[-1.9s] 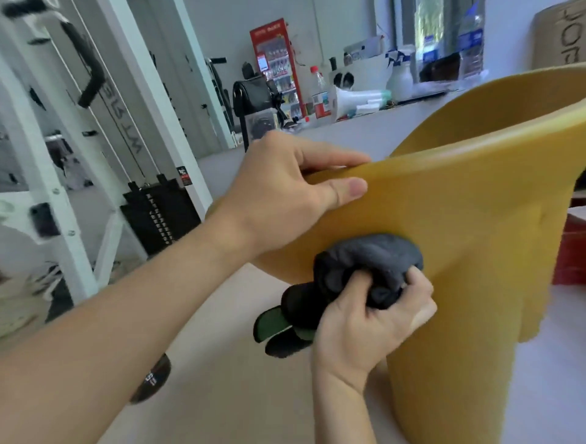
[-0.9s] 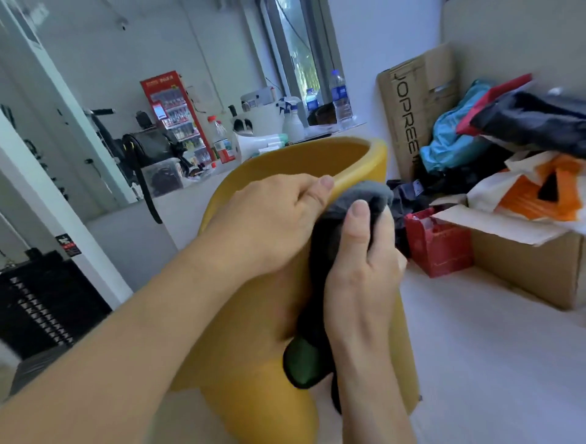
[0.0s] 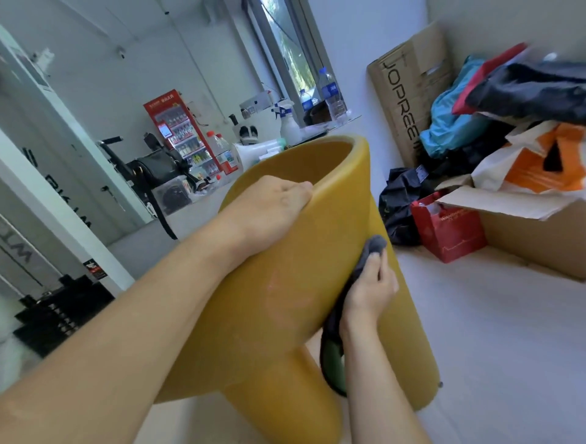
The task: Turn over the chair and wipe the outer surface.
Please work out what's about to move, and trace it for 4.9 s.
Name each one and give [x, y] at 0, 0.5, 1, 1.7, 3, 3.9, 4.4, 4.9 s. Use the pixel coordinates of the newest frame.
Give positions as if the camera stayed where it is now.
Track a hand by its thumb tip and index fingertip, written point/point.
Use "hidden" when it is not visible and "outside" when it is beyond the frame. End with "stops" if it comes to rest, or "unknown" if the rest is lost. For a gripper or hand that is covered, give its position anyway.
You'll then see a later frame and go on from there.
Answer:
yellow plastic chair: [293, 270] [284, 279] [258, 297] [298, 278] [325, 282] [329, 274] [321, 285] [310, 293]
gray and green towel: [341, 307] [386, 263] [386, 273] [387, 288] [355, 306] [408, 268] [422, 250] [415, 275]
left hand: [315, 178]/[324, 215] [319, 177]/[312, 214] [313, 196]/[316, 217] [288, 194]/[291, 238] [345, 204]/[373, 171] [366, 197]/[373, 157] [355, 210]/[356, 175] [344, 232]/[339, 194]
right hand: [377, 246]/[383, 238] [341, 165]/[349, 141] [294, 190]/[307, 154] [370, 228]/[382, 211] [381, 264]/[379, 256] [394, 210]/[402, 193] [372, 180]/[383, 154] [365, 194]/[376, 168]

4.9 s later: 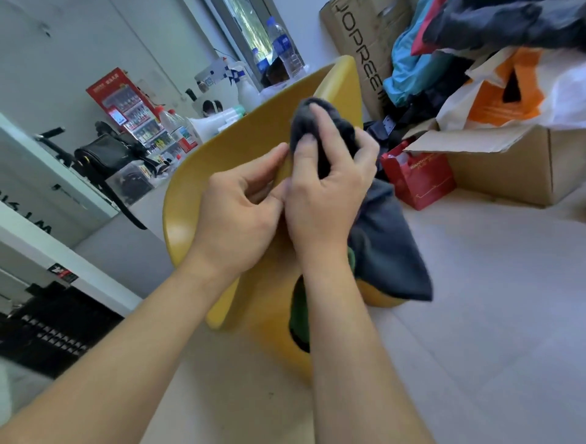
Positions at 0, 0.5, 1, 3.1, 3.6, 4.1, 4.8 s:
yellow plastic chair: [266, 256] [296, 222] [297, 212] [287, 185] [301, 201] [307, 194] [311, 199]
gray and green towel: [371, 220] [309, 297] [330, 285] hidden [368, 238] [392, 254] [341, 281]
left hand: [292, 185]/[282, 145] [299, 179]/[281, 140] [298, 184]/[285, 148] [378, 166]/[380, 131] [317, 282]/[325, 257] [351, 263]/[367, 240] [307, 283]/[325, 270]
right hand: [307, 139]/[317, 107] [345, 220]/[344, 206] [350, 225]/[339, 216] unknown

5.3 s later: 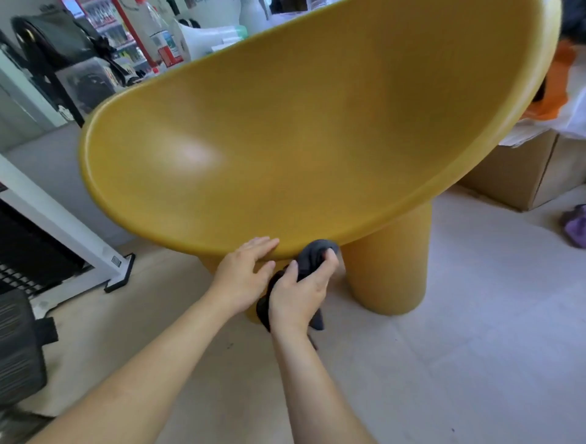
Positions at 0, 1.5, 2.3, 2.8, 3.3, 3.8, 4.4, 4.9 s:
yellow plastic chair: [311, 156] [303, 157] [303, 157] [303, 157] [303, 157] [284, 168] [283, 180] [298, 154]
gray and green towel: [307, 265] [172, 338] [228, 287] [172, 283] [204, 271] [214, 271] [240, 265] [309, 268]
left hand: [271, 262]/[278, 239] [143, 304]/[141, 284] [219, 266]/[219, 264] [147, 266]/[147, 257] [183, 261]/[187, 242] [183, 241]/[194, 232] [210, 267]/[212, 241] [284, 273]/[282, 242]
right hand: [295, 263]/[320, 244] [160, 321]/[172, 330] [208, 267]/[220, 262] [190, 260]/[191, 255] [217, 246]/[218, 244] [270, 252]/[281, 252] [328, 241]/[337, 238] [347, 233]/[327, 228]

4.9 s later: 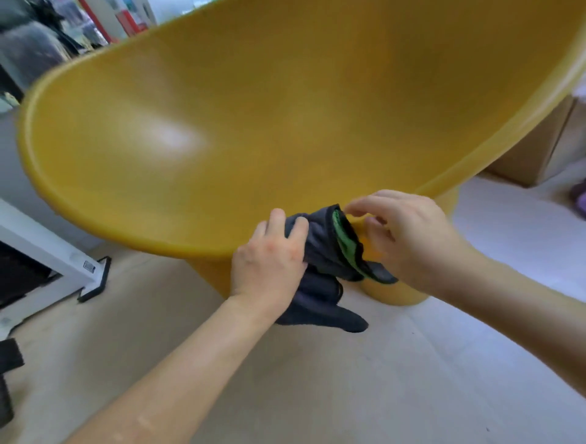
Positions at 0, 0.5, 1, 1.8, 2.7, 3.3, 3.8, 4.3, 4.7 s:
yellow plastic chair: [302, 128] [285, 149] [285, 149] [326, 130] [315, 129] [298, 143] [266, 120] [273, 112] [273, 112]
gray and green towel: [325, 265] [283, 340] [253, 291] [447, 213] [398, 245] [414, 207] [356, 194] [346, 219] [275, 177]
left hand: [295, 273]/[290, 236] [242, 303]/[251, 286] [236, 242]/[242, 235] [384, 216]/[384, 194] [422, 172]/[430, 159] [357, 207]/[357, 196] [316, 178]/[313, 173] [289, 173]/[301, 167] [216, 72]/[231, 96]
right hand: [376, 220]/[350, 216] [308, 287]/[300, 290] [267, 270]/[272, 252] [468, 199]/[474, 174] [450, 202]/[442, 198] [412, 176]/[412, 159] [353, 153]/[351, 139] [337, 152]/[292, 121] [353, 182]/[324, 170]

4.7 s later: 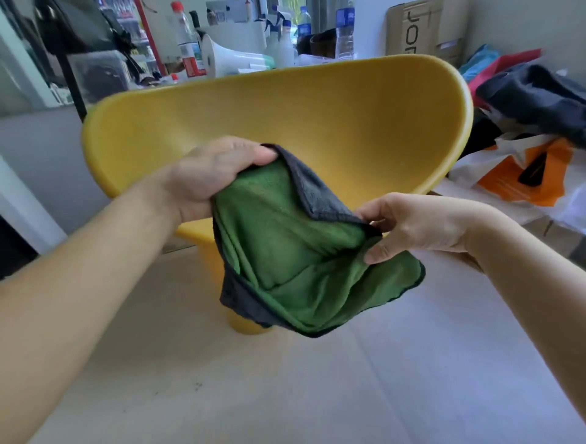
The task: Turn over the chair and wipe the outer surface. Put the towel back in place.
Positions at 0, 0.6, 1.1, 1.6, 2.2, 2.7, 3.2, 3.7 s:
gray and green towel: [302, 247] [266, 233] [285, 217] outside hidden hidden outside outside
left hand: [278, 161]/[287, 184] [207, 137]/[217, 102] [224, 191]/[218, 195] [123, 174]/[166, 198] unknown
right hand: [363, 264]/[341, 247] [286, 225]/[275, 239] [284, 164]/[291, 192] outside/[133, 3] unknown

